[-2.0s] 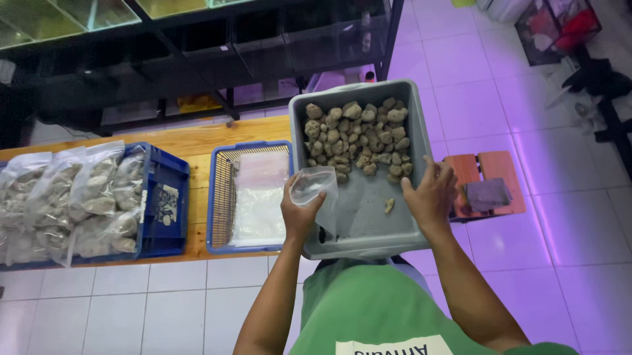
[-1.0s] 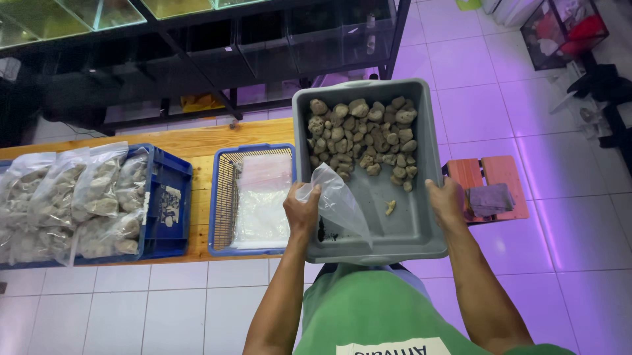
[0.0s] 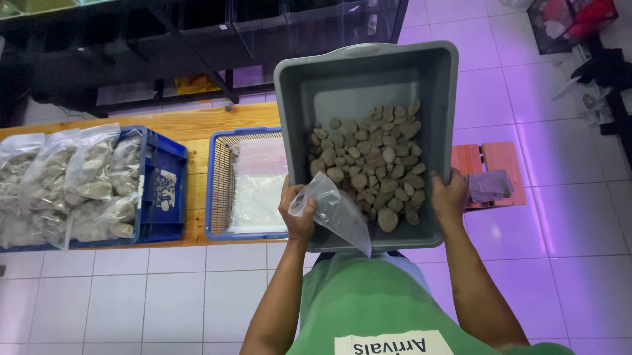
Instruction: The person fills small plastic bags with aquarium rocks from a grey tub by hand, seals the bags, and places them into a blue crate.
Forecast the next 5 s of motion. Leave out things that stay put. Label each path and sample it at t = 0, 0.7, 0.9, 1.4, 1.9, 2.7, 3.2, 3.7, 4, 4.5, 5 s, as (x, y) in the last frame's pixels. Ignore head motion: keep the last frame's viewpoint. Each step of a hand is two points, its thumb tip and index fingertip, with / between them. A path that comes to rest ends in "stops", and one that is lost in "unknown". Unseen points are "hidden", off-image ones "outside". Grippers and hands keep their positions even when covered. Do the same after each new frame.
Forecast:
clear plastic zip bag: (333, 209) (327, 191) (334, 193) (333, 185) (315, 196) (314, 202) (311, 213) stops
left hand: (316, 202)/(307, 191) (321, 185)/(304, 166) (348, 215)/(321, 167) (350, 207)/(330, 158) (328, 219)/(293, 164) (324, 220)/(291, 174) (327, 231)/(286, 179) (321, 236)/(290, 183) (320, 234)/(291, 180) (321, 240)/(300, 178) (327, 236)/(301, 177)
right hand: (432, 173)/(439, 173) (416, 167)/(434, 153) (376, 165)/(373, 158) (338, 205)/(326, 185) (384, 230)/(383, 211) (346, 179)/(345, 171) (354, 219)/(345, 199) (343, 208)/(348, 194) (313, 209)/(305, 197) (364, 193)/(355, 179) (325, 209)/(314, 192)

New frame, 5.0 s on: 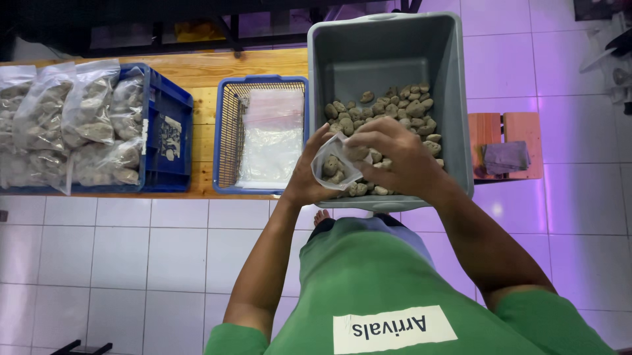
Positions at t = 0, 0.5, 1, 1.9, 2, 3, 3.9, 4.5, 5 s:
beige rock: hidden (405, 157) (378, 142) hidden hidden hidden hidden hidden hidden
right hand: (356, 159)/(346, 139) (405, 180)/(407, 163) (377, 152)/(382, 133) (365, 172)/(362, 162) (369, 169)/(366, 159) (351, 149)/(344, 130) (358, 155)/(355, 128) (402, 176)/(395, 172) (384, 151)/(382, 129)

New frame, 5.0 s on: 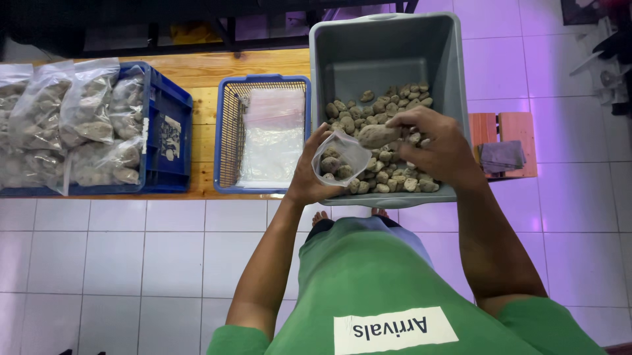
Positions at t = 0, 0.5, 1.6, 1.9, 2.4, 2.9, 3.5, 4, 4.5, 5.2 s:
large oblong rock: (378, 135) (327, 161) hidden hidden hidden hidden hidden hidden hidden hidden
small pale rock: hidden hidden hidden hidden hidden hidden hidden (340, 153) (341, 175) hidden
right hand: (390, 144)/(388, 123) (349, 154)/(340, 137) (353, 159)/(353, 146) (377, 145)/(380, 138) (369, 136)/(372, 124) (373, 127)/(372, 118) (379, 178)/(375, 166) (355, 160)/(342, 137) (353, 187)/(354, 172) (348, 140)/(359, 122)

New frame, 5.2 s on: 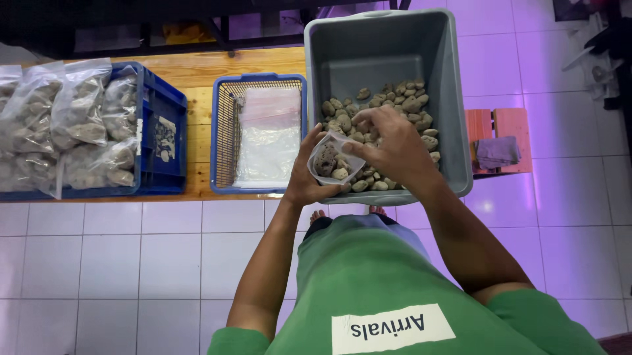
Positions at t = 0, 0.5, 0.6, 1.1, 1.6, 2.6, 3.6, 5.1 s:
right hand: (346, 139)/(357, 120) (349, 147)/(344, 135) (352, 141)/(344, 136) (361, 139)/(372, 137) (355, 144)/(347, 134) (391, 145)/(398, 140) (382, 144)/(389, 144) (382, 140)/(387, 136)

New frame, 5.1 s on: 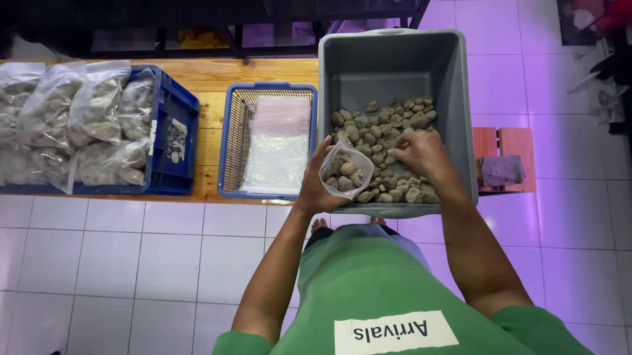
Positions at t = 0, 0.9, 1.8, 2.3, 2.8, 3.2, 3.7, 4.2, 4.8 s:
right hand: (392, 150)/(396, 147) (387, 175)/(383, 168) (364, 151)/(365, 139) (389, 175)/(390, 172) (387, 167)/(389, 153) (361, 165)/(357, 144) (400, 184)/(395, 178) (374, 151)/(374, 135) (389, 192)/(394, 188)

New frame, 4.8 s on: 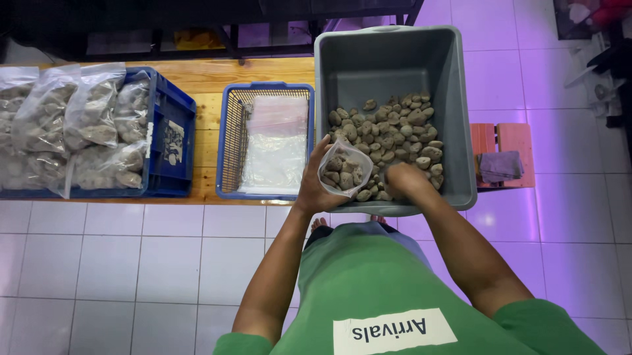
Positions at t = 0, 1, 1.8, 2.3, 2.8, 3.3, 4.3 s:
right hand: (387, 189)/(392, 185) (378, 172)/(373, 162) (395, 152)/(387, 141) (373, 136)/(367, 124) (372, 193)/(374, 181) (370, 190)/(370, 179) (374, 181)/(380, 177)

